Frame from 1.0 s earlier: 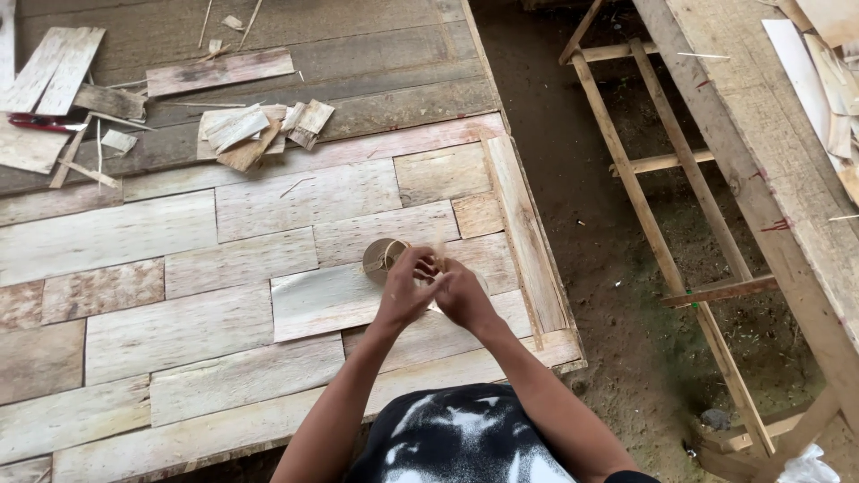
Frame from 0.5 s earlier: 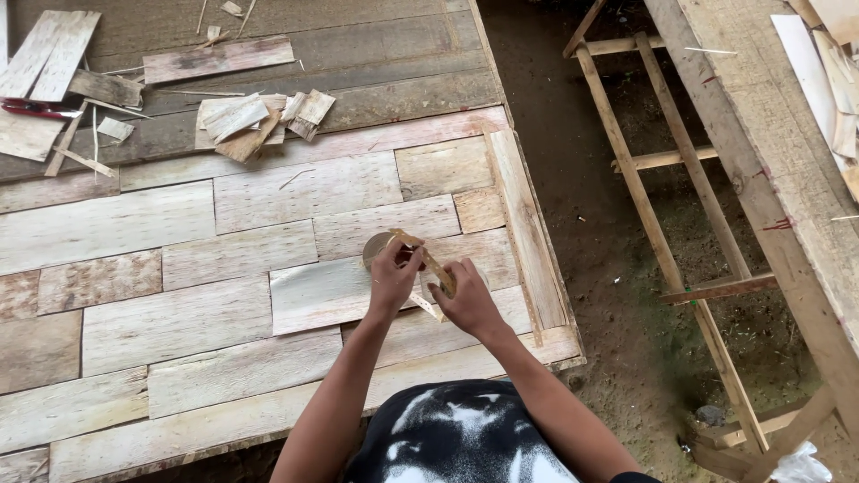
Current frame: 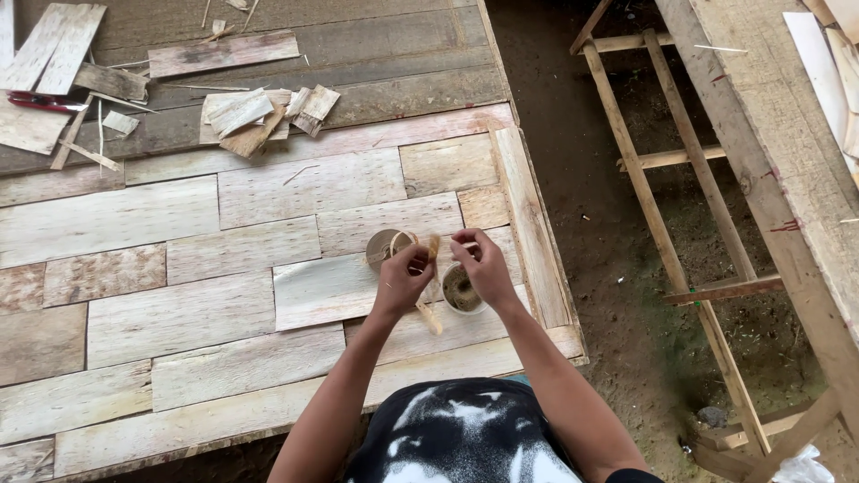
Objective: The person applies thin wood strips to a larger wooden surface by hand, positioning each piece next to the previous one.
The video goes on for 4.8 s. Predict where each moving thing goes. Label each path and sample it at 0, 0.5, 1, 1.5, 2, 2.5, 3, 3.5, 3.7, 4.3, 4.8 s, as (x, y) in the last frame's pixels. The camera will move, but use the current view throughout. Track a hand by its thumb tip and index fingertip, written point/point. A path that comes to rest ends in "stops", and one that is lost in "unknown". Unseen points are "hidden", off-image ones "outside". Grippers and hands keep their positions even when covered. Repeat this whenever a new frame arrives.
long curled tan tape strip: (431, 268) (432, 282) (433, 284) (430, 288) (430, 291) (423, 288) (392, 305) (366, 256) (360, 252) stops
left hand: (436, 262)/(434, 258) (430, 270)/(438, 263) (435, 284)/(443, 262) (442, 278)/(439, 259) (438, 285)/(440, 261) (428, 281)/(430, 250) (385, 269)/(372, 244) (399, 261)/(408, 256) (455, 273)/(456, 265) (473, 280)/(474, 273) (468, 277)/(468, 273)
right hand: (448, 245)/(451, 241) (439, 269)/(441, 267) (442, 276)/(444, 267) (444, 276)/(442, 270) (441, 282)/(442, 277) (438, 282)/(440, 280) (459, 266)/(463, 263) (484, 258)/(485, 264) (472, 261)/(472, 264) (484, 266)/(482, 269) (484, 268)/(488, 268)

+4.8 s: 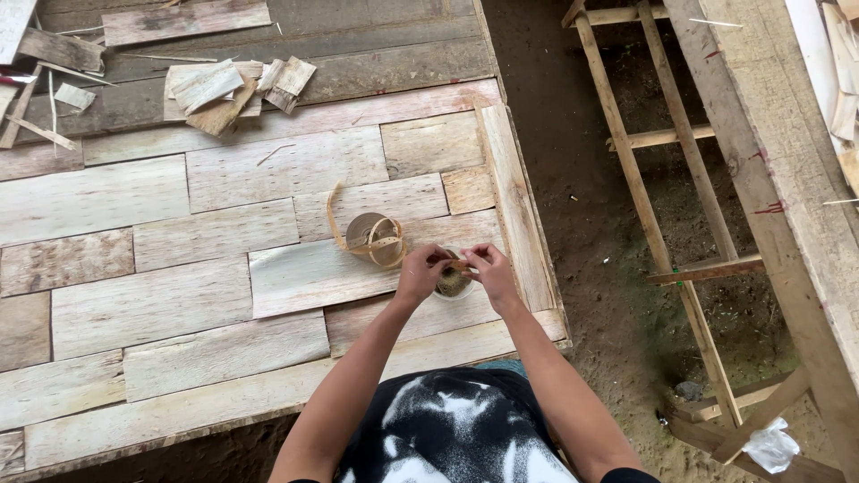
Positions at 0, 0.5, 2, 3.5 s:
short tan tape piece: (458, 263) (453, 275) (535, 310) (539, 311)
left hand: (450, 261)/(450, 257) (448, 269)/(444, 254) (468, 329)/(478, 325) (518, 330)/(534, 308)
right hand: (465, 252)/(470, 251) (455, 274)/(464, 270) (552, 313)/(550, 299) (549, 327)/(548, 313)

